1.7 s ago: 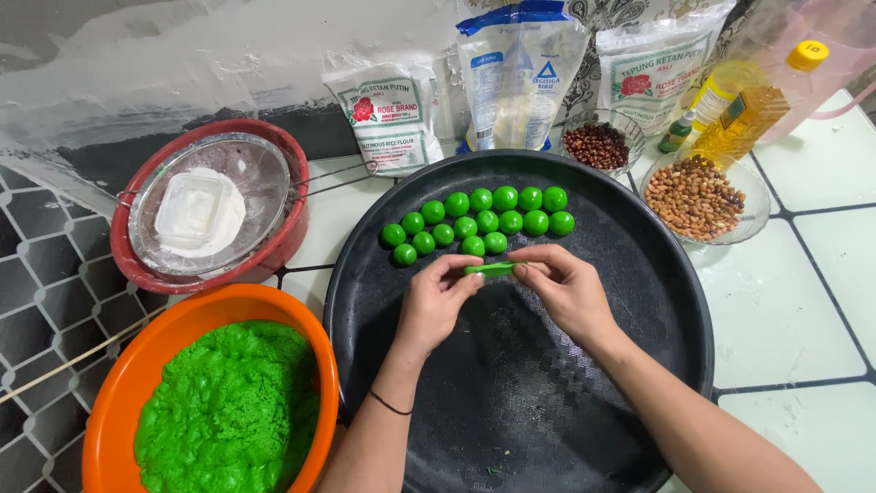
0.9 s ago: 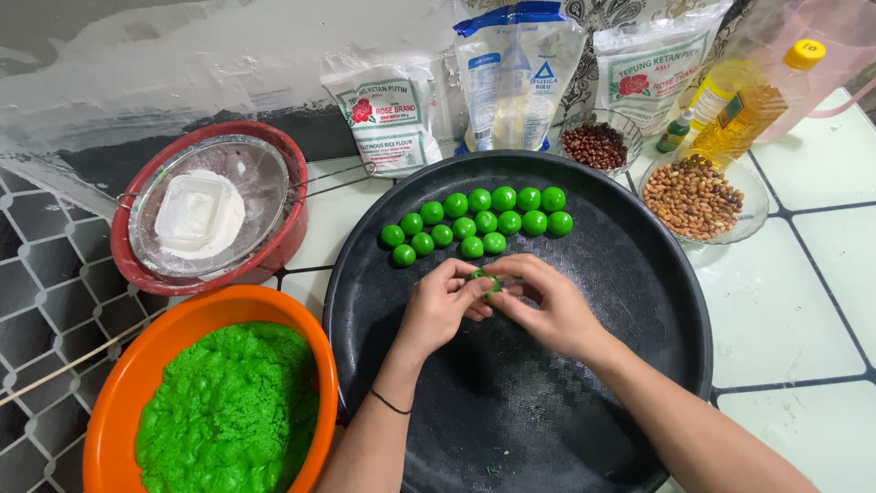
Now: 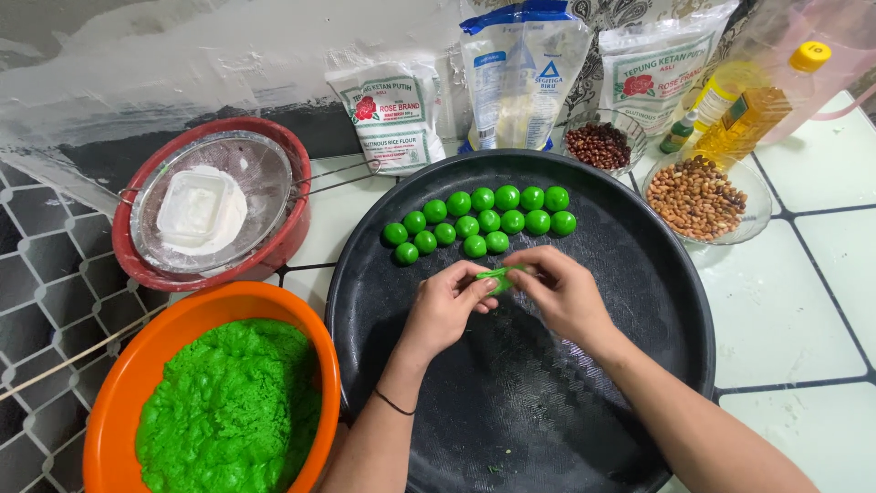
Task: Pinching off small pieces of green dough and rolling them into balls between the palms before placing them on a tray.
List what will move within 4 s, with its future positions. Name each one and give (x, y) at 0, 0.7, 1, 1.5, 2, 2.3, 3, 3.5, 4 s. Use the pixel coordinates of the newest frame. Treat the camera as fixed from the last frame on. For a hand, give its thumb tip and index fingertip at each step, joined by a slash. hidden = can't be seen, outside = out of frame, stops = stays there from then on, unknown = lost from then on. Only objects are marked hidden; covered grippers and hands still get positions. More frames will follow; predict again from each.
green dough piece: (495, 278) (504, 270) (488, 281) (499, 290) (497, 288) (495, 280) (489, 285) (474, 276) (456, 279)
left hand: (491, 281)/(495, 275) (488, 295)/(487, 265) (489, 284)/(483, 266) (490, 278)/(489, 284) (485, 271)/(487, 273) (487, 280)/(486, 275) (485, 275)/(488, 272) (481, 275)/(479, 270) (481, 274)/(477, 275)
right hand: (511, 275)/(507, 259) (524, 258)/(526, 239) (497, 298)/(488, 267) (501, 297)/(492, 274) (502, 291)/(493, 271) (503, 287)/(498, 260) (507, 290)/(496, 270) (515, 280)/(508, 267) (516, 276)/(502, 273)

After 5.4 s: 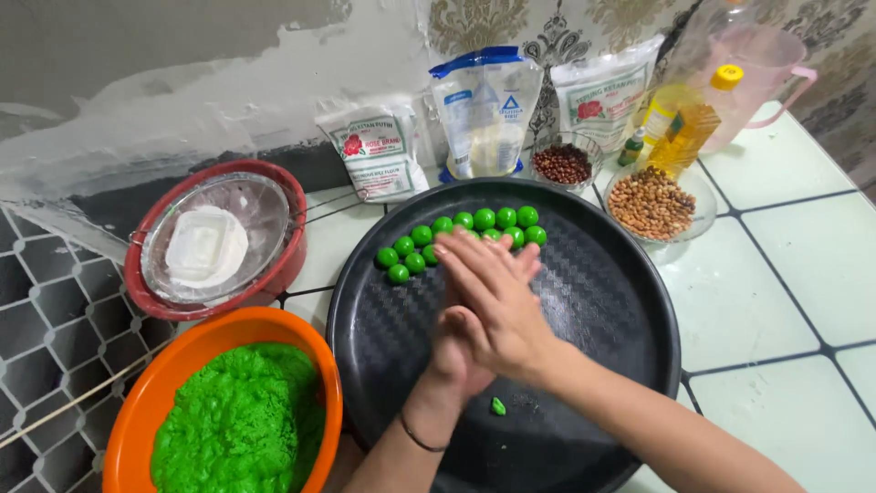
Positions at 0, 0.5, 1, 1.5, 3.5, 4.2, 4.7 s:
left hand: (471, 256)/(504, 239) (406, 287)/(472, 229) (395, 285)/(472, 229) (413, 285)/(473, 240) (415, 306)/(490, 263) (429, 299)/(500, 256) (435, 301)/(507, 263)
right hand: (447, 311)/(437, 251) (449, 401)/(417, 336) (455, 309)/(459, 254) (438, 381)/(422, 338) (452, 405)/(427, 363) (465, 378)/(444, 335) (464, 339)/(445, 297)

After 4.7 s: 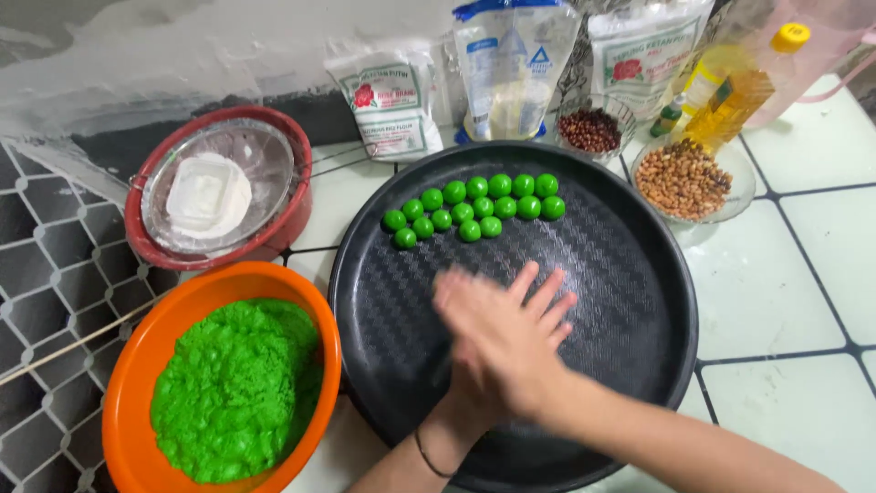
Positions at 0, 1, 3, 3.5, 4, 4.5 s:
left hand: (437, 286)/(511, 248) (459, 304)/(528, 262) (408, 280)/(482, 235) (451, 294)/(524, 258) (426, 278)/(513, 245) (453, 297)/(521, 257)
right hand: (466, 324)/(446, 282) (468, 345)/(442, 309) (467, 362)/(434, 324) (472, 354)/(450, 301) (464, 388)/(438, 348) (457, 350)/(439, 292)

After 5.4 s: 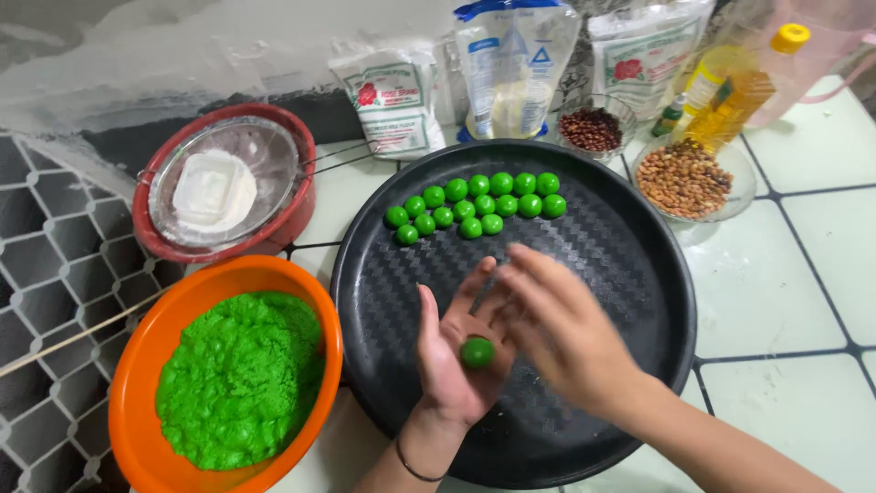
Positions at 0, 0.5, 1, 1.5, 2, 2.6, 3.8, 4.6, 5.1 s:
green dough piece: (476, 352) (485, 362) (479, 357) (485, 360) (481, 352) (493, 357) (482, 351) stops
right hand: (508, 325)/(500, 281) (496, 379)/(487, 348) (527, 386)/(513, 350) (500, 416)/(484, 357) (519, 407)/(495, 350) (502, 416)/(492, 357) (505, 390)/(489, 345) (508, 396)/(487, 353) (520, 377)/(498, 342)

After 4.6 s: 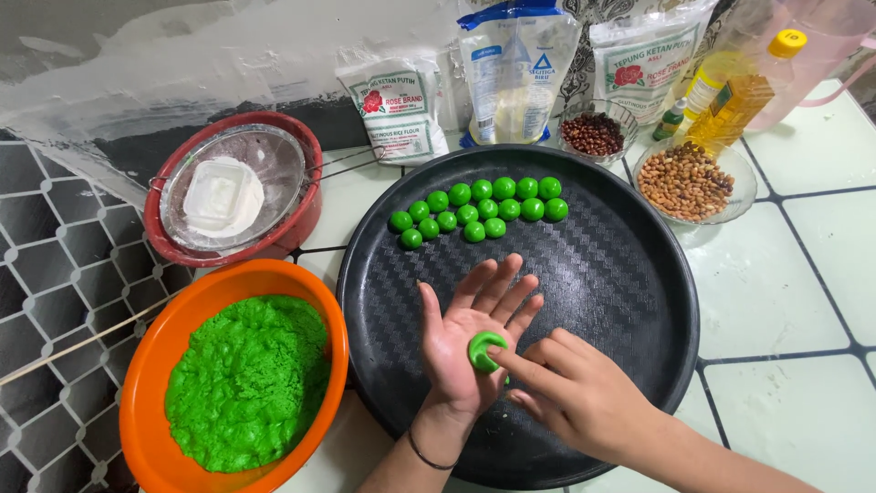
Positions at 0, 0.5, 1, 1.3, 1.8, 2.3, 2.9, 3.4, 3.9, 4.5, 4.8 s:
green dough piece: (486, 351) (489, 347) (497, 297) (499, 301) (492, 295) (485, 296) (482, 301) (488, 307) (493, 312) (498, 315) (490, 315)
pinch of peanuts: hidden hidden hidden hidden hidden hidden (483, 295) (489, 306) (496, 311) (499, 315) hidden
left hand: (422, 286)/(493, 266) (436, 280)/(499, 267) (473, 234)/(513, 222) (477, 239)/(516, 229) (462, 231)/(507, 221) (432, 236)/(484, 214) (430, 244)/(483, 225) (434, 246)/(493, 227) (451, 251)/(508, 238) (455, 255)/(511, 236) (456, 255)/(512, 238)
right hand: (511, 395)/(490, 353) (523, 377)/(502, 343) (691, 208)/(688, 182) (661, 215)/(661, 207) (686, 191)/(681, 183) (511, 289)/(489, 276) (496, 298)/(477, 283) (510, 305)/(501, 293) (503, 322)/(497, 308) (500, 336)/(496, 304) (505, 326)/(498, 309)

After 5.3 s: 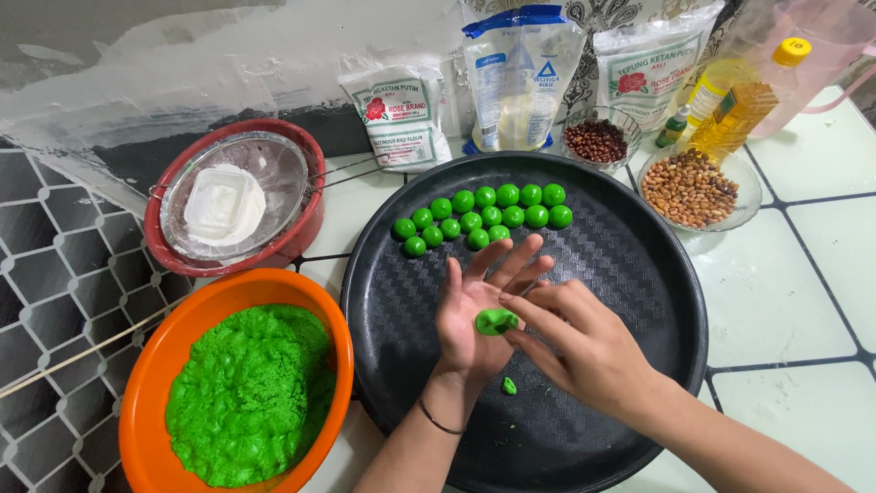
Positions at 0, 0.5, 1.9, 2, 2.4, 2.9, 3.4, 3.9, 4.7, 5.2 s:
left hand: (450, 260)/(507, 244) (452, 262)/(510, 246) (471, 269)/(526, 256) (476, 268)/(529, 256) (487, 272)/(539, 260) (493, 272)/(545, 264) (488, 270)/(541, 261) (488, 272)/(544, 265) (477, 268)/(537, 262) (468, 265)/(528, 259)
right hand: (513, 336)/(503, 301) (513, 336)/(506, 313) (515, 343)/(509, 322) (516, 341)/(510, 324) (518, 340)/(511, 323) (515, 339)/(508, 327) (511, 341)/(505, 326) (509, 341)/(506, 329) (512, 341)/(508, 323) (517, 338)/(512, 325)

